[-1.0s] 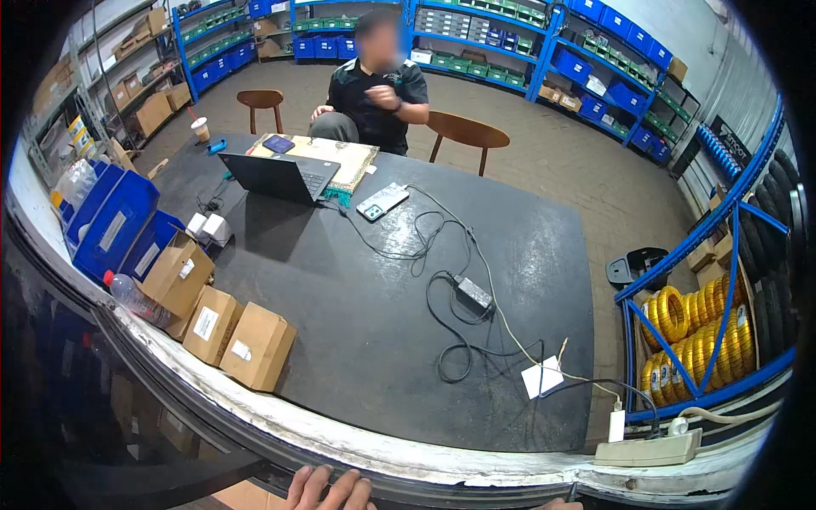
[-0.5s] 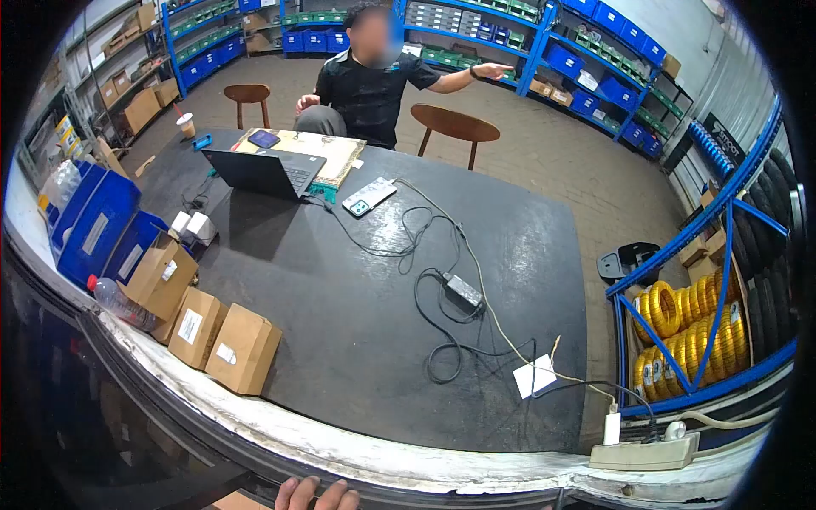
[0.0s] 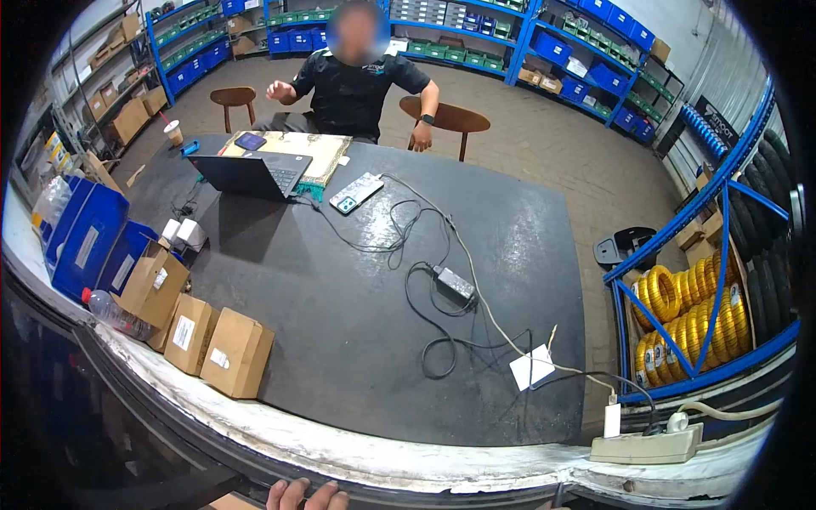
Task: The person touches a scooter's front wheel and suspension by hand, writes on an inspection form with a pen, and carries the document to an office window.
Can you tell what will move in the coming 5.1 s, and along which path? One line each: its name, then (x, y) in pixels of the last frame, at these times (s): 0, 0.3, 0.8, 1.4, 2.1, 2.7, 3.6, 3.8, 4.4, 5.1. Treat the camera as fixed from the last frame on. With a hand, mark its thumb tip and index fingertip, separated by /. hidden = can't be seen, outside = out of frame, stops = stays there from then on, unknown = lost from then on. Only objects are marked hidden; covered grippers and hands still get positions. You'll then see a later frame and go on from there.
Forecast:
black pen: hidden (556, 501) (554, 501) outside hidden hidden hidden hidden hidden hidden

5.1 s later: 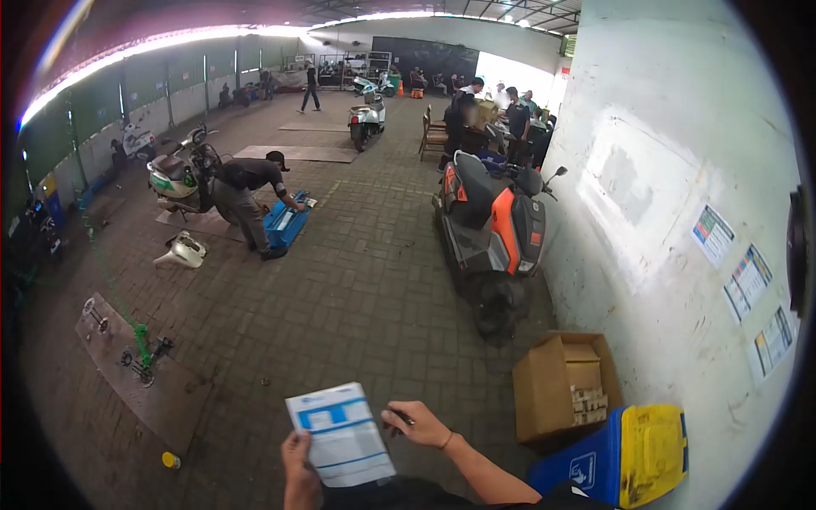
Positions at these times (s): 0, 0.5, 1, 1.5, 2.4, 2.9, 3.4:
white and blue inspection form: (339, 435) (356, 255) (407, 187) (403, 138) (412, 112) (425, 109) (425, 115)
black pen: (403, 416) (433, 279) (429, 189) (421, 134) (426, 111) (436, 110) (434, 116)
left hand: (306, 431)/(315, 429) (340, 245)/(344, 249) (394, 180)/(399, 185) (392, 133)/(396, 137) (406, 109)/(408, 112) (422, 108)/(424, 110) (422, 114)/(424, 116)
right hand: (383, 416)/(388, 423) (425, 277)/(425, 277) (418, 187)/(415, 191) (414, 134)/(414, 138) (421, 110)/(420, 113) (433, 109)/(432, 112) (431, 114)/(432, 117)

